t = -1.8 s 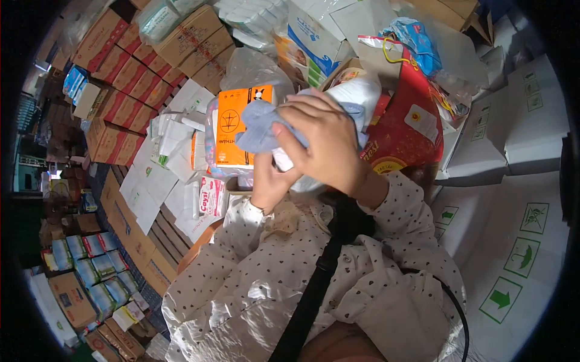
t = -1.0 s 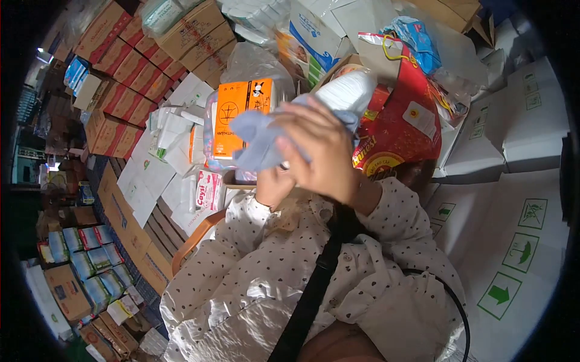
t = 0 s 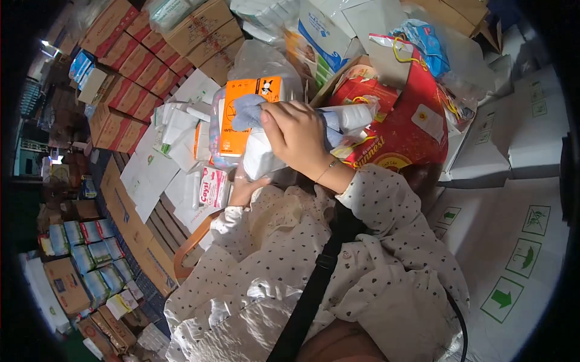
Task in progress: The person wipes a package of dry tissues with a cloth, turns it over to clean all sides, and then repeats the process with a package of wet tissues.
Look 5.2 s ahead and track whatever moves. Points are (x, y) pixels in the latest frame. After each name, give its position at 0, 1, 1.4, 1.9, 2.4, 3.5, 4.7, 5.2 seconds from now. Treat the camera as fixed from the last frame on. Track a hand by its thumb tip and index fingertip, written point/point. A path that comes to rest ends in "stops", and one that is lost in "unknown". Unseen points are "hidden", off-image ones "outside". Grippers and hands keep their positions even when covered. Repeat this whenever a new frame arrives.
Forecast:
blue-grey cloth: (258, 110) (293, 102) (282, 107) (381, 73) (270, 148) (327, 101) (370, 93) (249, 107)
teal and white Caysi tissue pack: (308, 136) (298, 131) (295, 133) (297, 131) (304, 127) (298, 131) (303, 130) (289, 92)
left hand: (271, 181)/(249, 149) (288, 150)/(260, 131) (280, 158)/(253, 142) (256, 135)/(254, 127) (238, 149)/(255, 138) (238, 140)/(257, 136) (285, 177)/(282, 144) (239, 127)/(235, 114)
right hand: (265, 116)/(265, 111) (302, 106)/(301, 101) (295, 112)/(292, 106) (401, 74)/(392, 73) (277, 165)/(254, 157) (332, 117)/(319, 98) (388, 81)/(378, 75) (261, 140)/(254, 114)

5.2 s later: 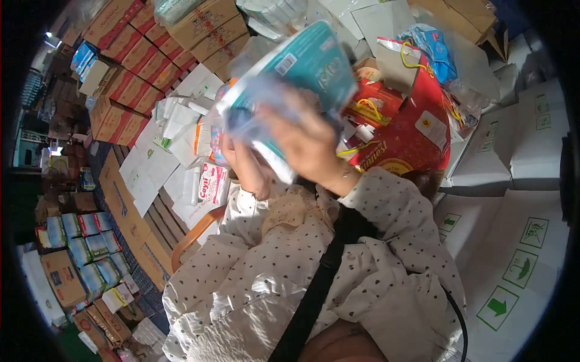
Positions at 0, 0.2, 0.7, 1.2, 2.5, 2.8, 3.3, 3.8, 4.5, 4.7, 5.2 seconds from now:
blue-grey cloth: (258, 104) (257, 99) (289, 100) (327, 52) hidden hidden hidden hidden hidden hidden hidden
teal and white Caysi tissue pack: (295, 91) (309, 99) (312, 100) (306, 139) (208, 97) stops
large translucent plastic bag: (471, 65) (471, 65) (471, 65) (471, 65) (485, 59) (485, 61) hidden hidden hidden hidden (479, 23)
left hand: (245, 123)/(241, 110) (234, 135)/(244, 117) (238, 140)/(252, 125) (242, 155)/(261, 142) (273, 120)/(272, 115) (285, 132)/(283, 135) (276, 122)/(279, 135) (290, 124)/(288, 136) (287, 128)/(284, 139) (287, 130)/(283, 141) (284, 136)/(280, 140)
right hand: (269, 138)/(263, 111) (273, 113)/(262, 90) (273, 135)/(255, 109) (323, 65)/(323, 46) (490, 106)/(495, 104) (488, 81)/(490, 76) unknown

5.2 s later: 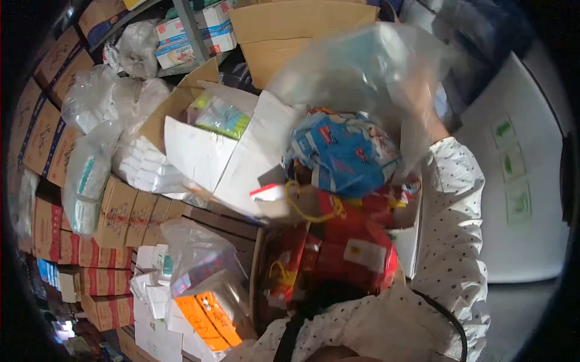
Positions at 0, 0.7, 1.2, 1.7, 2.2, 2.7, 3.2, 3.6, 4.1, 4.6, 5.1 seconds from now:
blue-grey cloth: hidden (449, 320) (332, 346) (243, 346) (277, 300) (238, 356) (292, 291) (250, 358) (287, 291) (279, 334) (248, 315)
teal and white Caysi tissue pack: (381, 62) (449, 288) (277, 338) (267, 318) (277, 326) (278, 321) stops
large translucent plastic bag: (367, 77) outside stops
left hand: (247, 316)/(247, 315) (243, 316)/(232, 305) (228, 344)/(237, 325) (234, 347)/(241, 333) (238, 344)/(250, 337) (240, 342)/(244, 335) (238, 340)/(248, 333) stops
right hand: (400, 72)/(406, 56) (476, 315)/(494, 298) (330, 339)/(326, 330) (254, 347)/(249, 342) (279, 310)/(271, 299) outside/(235, 360) (291, 300)/(286, 287) (270, 361)/(251, 357) (278, 302)/(273, 287) (297, 341)/(279, 338) (253, 327)/(240, 317)

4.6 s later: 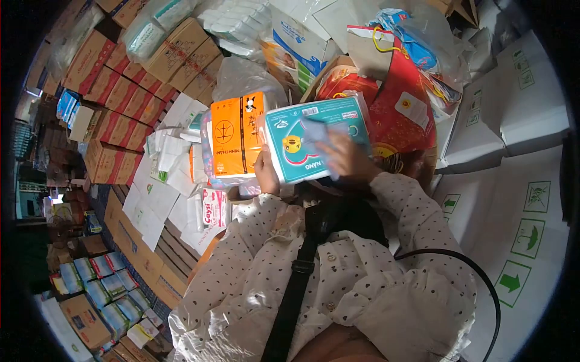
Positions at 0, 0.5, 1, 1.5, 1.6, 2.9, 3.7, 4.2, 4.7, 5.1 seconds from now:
blue-grey cloth: (317, 140) (298, 106) (343, 114) (272, 134) (272, 146) (366, 126) (258, 171) (345, 119) (270, 162) (261, 176)
teal and white Caysi tissue pack: (315, 138) (316, 137) (315, 137) (316, 137) (316, 137) (318, 132) (312, 158) (309, 160) (311, 155) (287, 139)
left hand: (263, 148)/(275, 151) (262, 148)/(275, 150) (263, 147)/(276, 150) (260, 150)/(273, 149) (260, 150)/(272, 149) (284, 145)/(277, 136) (254, 174)/(261, 163) (266, 163)/(270, 159) (259, 173)/(263, 164) (232, 181)/(239, 165)
right hand: (329, 162)/(316, 143) (293, 127)/(288, 106) (345, 137)/(339, 119) (282, 146)/(273, 124) (286, 162)/(271, 142) (373, 115)/(370, 104) (272, 178)/(255, 163) (346, 134)/(344, 117) (291, 180)/(270, 167) (282, 199)/(258, 191)

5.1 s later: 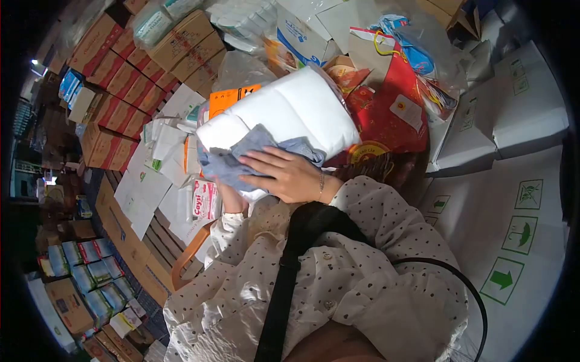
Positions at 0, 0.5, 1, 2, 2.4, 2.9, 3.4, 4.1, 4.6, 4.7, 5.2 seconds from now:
blue-grey cloth: (249, 158) (288, 115) (250, 149) (262, 146) (295, 90) (292, 123) (252, 115) (244, 129) (306, 69) (299, 73) (285, 101)
teal and white Caysi tissue pack: (279, 129) (279, 131) (285, 129) (282, 128) (281, 129) (280, 129) (281, 131) (312, 100) (305, 110) (301, 110) (309, 107)
left hand: (221, 165)/(231, 151) (234, 153)/(242, 146) (235, 159)/(242, 149) (230, 155)/(242, 143) unknown
right hand: (269, 184)/(245, 173) (296, 137)/(285, 119) (263, 166)/(247, 152) (281, 163)/(260, 150) (288, 106)/(284, 86) (310, 143)/(292, 128) (274, 135)/(260, 119) (280, 156)/(263, 136) (322, 79)/(307, 66) (315, 92)/(301, 78) (316, 114)/(296, 107)

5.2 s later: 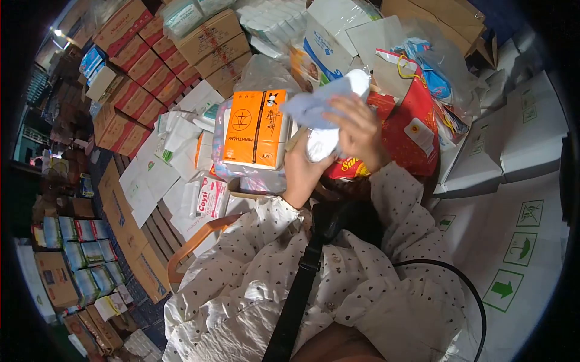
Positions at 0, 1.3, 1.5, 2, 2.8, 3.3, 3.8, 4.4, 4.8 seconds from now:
blue-grey cloth: (317, 107) (344, 77) (316, 114) (317, 111) (300, 153) (329, 86) (306, 143) (322, 108) (311, 138)
right hand: (344, 123)/(328, 114) (367, 100)/(353, 83) (345, 131)/(330, 123) (351, 121)/(335, 117) (329, 156)/(316, 156) (358, 102)/(341, 92) (339, 143)/(324, 146) (354, 122)/(340, 114) (345, 140)/(332, 142)

